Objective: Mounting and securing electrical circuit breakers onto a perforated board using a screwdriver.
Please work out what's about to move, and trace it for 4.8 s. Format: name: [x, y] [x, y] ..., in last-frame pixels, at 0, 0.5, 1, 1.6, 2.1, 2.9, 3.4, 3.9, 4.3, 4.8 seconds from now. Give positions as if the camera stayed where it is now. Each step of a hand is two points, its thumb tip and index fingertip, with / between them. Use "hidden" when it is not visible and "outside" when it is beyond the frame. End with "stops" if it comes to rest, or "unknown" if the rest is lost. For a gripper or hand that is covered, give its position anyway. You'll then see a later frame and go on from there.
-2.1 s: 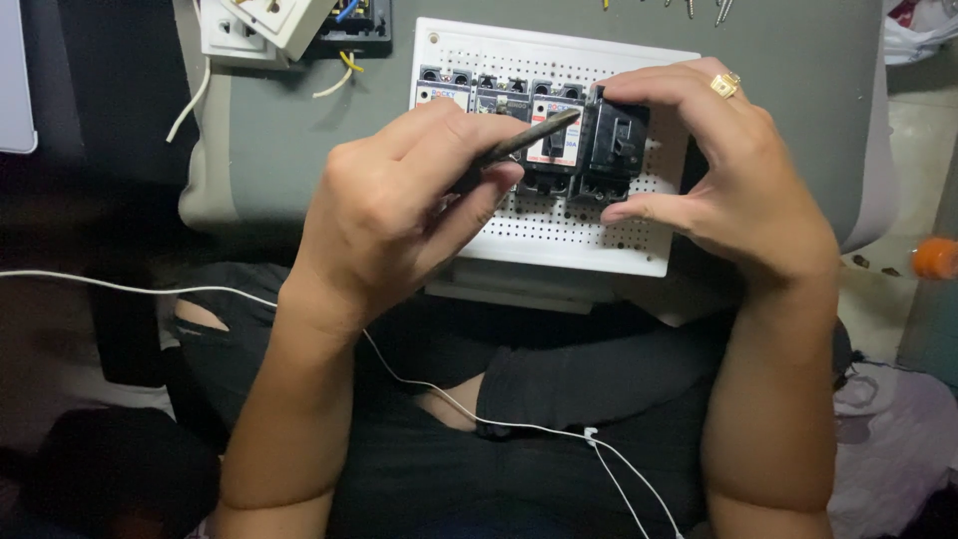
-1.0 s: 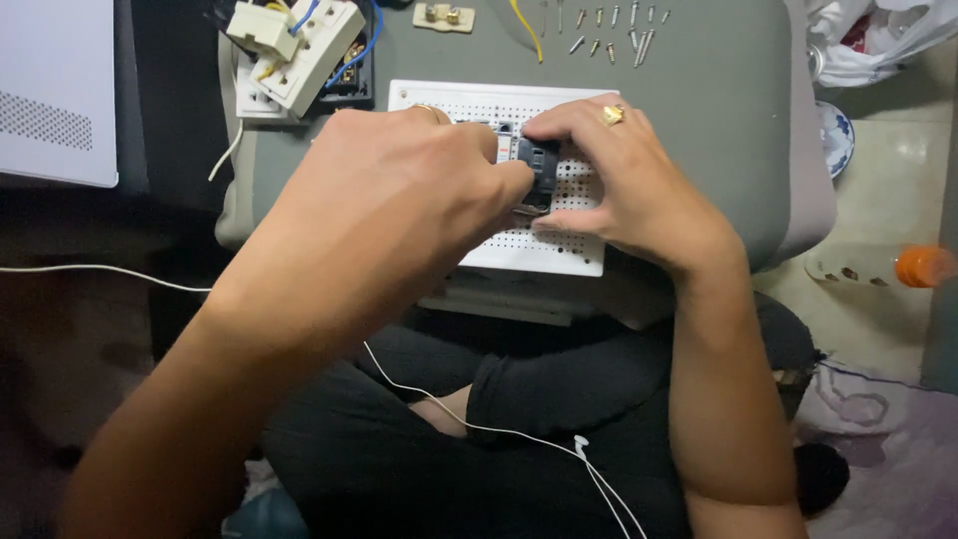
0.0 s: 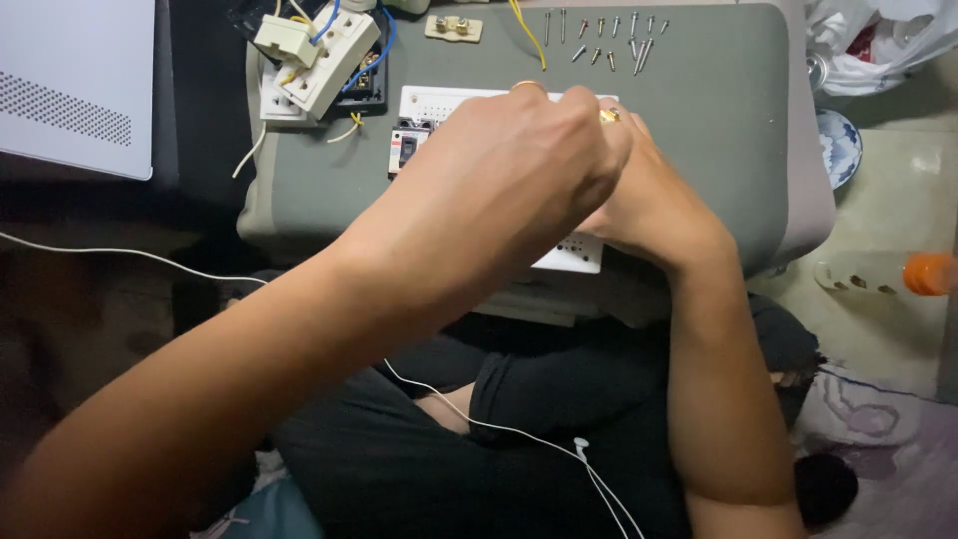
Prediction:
left hand: [548, 158]/[562, 176] [523, 165]/[555, 146] [509, 169]/[557, 136] [506, 186]/[580, 131] [551, 158]/[563, 111] [536, 144]/[543, 124] [509, 79]/[514, 147] [516, 85]/[508, 146] [502, 99]/[505, 161] [570, 152]/[546, 128]
right hand: [538, 216]/[539, 137] [532, 215]/[549, 158] [537, 211]/[546, 156] [539, 212]/[536, 143] [538, 210]/[538, 146] [556, 176]/[551, 156] [541, 172]/[553, 156] [545, 175]/[557, 159] [544, 172]/[544, 152] [540, 214]/[531, 140]

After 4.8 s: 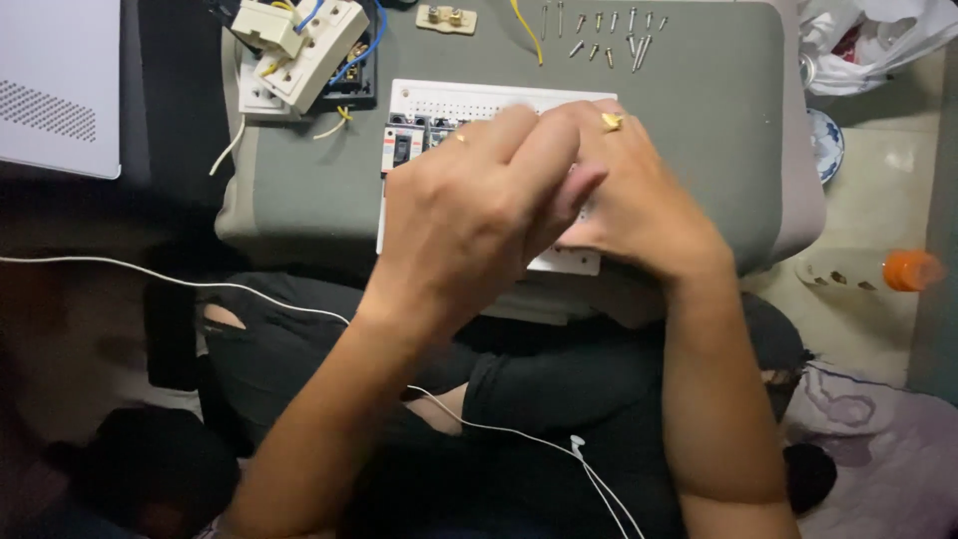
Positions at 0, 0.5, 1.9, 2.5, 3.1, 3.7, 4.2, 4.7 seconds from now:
left hand: [599, 166]/[568, 138] [564, 172]/[561, 164] [551, 159]/[581, 151] [542, 165]/[587, 146] unknown
right hand: [545, 219]/[538, 144] [531, 226]/[543, 161] [541, 221]/[551, 142] [542, 219]/[555, 161] [541, 210]/[551, 154] [540, 219]/[558, 152] [547, 222]/[551, 156] [550, 221]/[552, 146]

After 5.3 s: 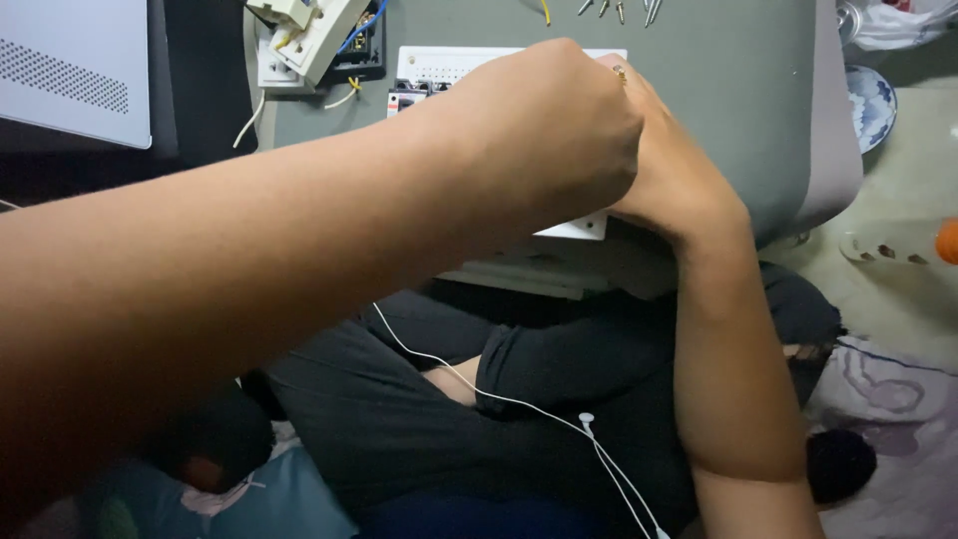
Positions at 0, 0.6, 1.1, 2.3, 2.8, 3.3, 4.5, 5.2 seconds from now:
black-handled screwdriver: hidden hidden [422, 248] [397, 102] outside outside hidden [418, 177]
white perforated board with circuit breakers: [504, 142] [504, 142] [497, 143] [485, 194] [493, 146] [482, 131] stops
left hand: [562, 161]/[558, 174] [500, 152]/[510, 183] [469, 253]/[442, 269] [429, 148]/[395, 133] [459, 71]/[455, 50] outside unknown
right hand: [552, 190]/[541, 99] [556, 197]/[535, 88] [589, 94]/[571, 61] [506, 312]/[497, 283] [478, 288]/[468, 262] [511, 300]/[501, 286] [566, 141]/[581, 124] [456, 181]/[415, 97]

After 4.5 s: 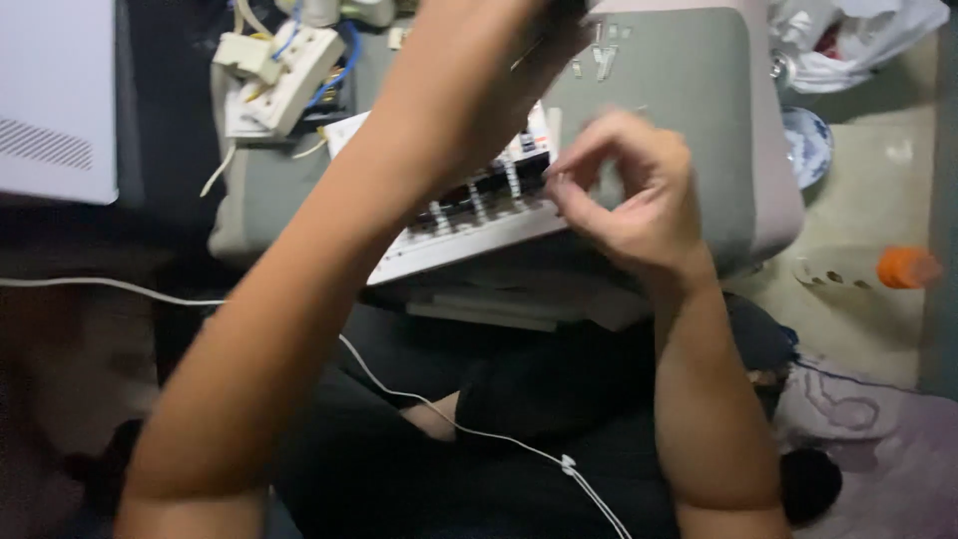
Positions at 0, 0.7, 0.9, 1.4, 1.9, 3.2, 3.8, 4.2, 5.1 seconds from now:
black-handled screwdriver: hidden [391, 224] [400, 227] [362, 225] [323, 217] [306, 253] [231, 148] [293, 164] hidden
right hand: [533, 192]/[546, 176] [430, 225]/[387, 147] [412, 225]/[383, 147] [442, 206]/[419, 149] [441, 205]/[414, 146] [431, 208]/[389, 140] [423, 208]/[380, 144] [425, 204]/[398, 155] [438, 200]/[408, 157]

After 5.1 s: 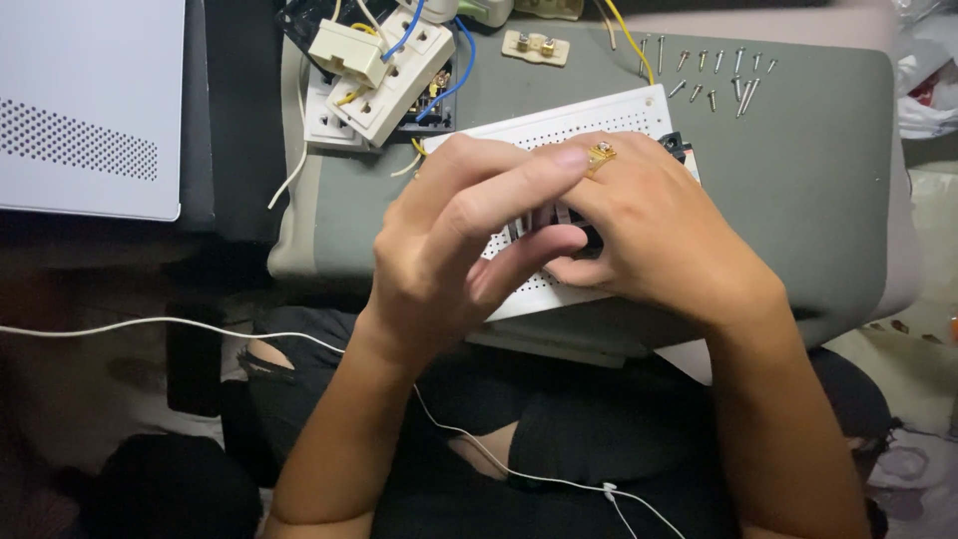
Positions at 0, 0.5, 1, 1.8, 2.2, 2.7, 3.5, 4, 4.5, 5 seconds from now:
left hand: [579, 232]/[561, 165] [571, 222]/[575, 178] [569, 231]/[584, 181] [549, 231]/[576, 212] [614, 198]/[593, 259] [593, 200]/[527, 262] [648, 193]/[632, 202] [654, 174]/[594, 229] [632, 192]/[569, 250] [604, 159]/[587, 221]
right hand: [565, 245]/[542, 196] [550, 252]/[526, 190] [550, 254]/[525, 192] [553, 253]/[555, 203] [552, 268]/[563, 224] [555, 260]/[551, 204] [553, 264]/[573, 220] [554, 255]/[585, 227] [552, 257]/[581, 233] [553, 259]/[566, 213]

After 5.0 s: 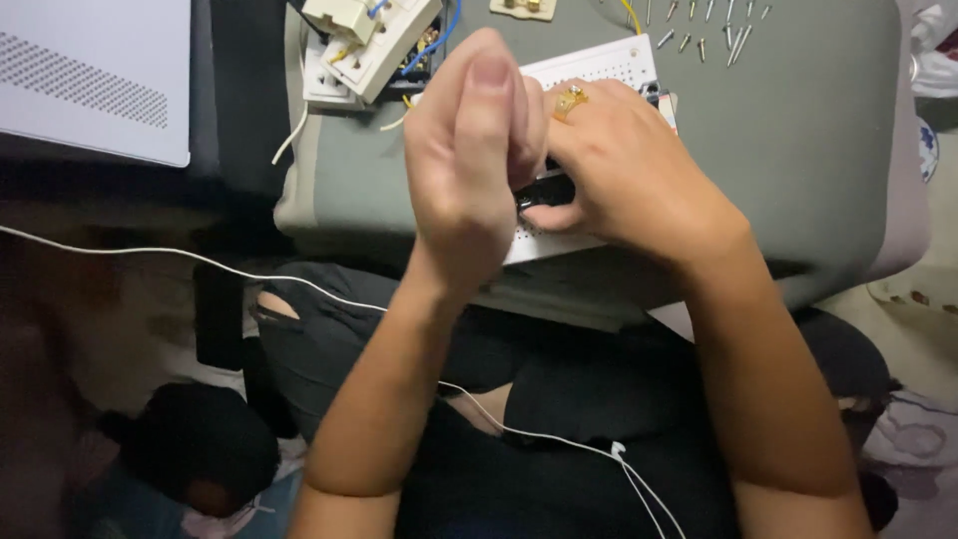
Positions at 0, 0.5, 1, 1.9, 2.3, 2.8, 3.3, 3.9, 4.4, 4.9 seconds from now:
left hand: [498, 69]/[507, 141] [491, 76]/[529, 131] [542, 101]/[526, 170] [472, 101]/[512, 157] [551, 142]/[498, 202] [515, 97]/[504, 176] [484, 97]/[515, 150] [559, 89]/[557, 140] [562, 148]/[505, 209] [506, 89]/[508, 181]
right hand: [531, 214]/[539, 166] [529, 218]/[547, 168] [532, 212]/[552, 171] [535, 215]/[538, 159] [534, 214]/[550, 185] [528, 213]/[550, 175] [534, 215]/[516, 152] [532, 217]/[553, 169] [535, 215]/[562, 184] [531, 210]/[544, 175]

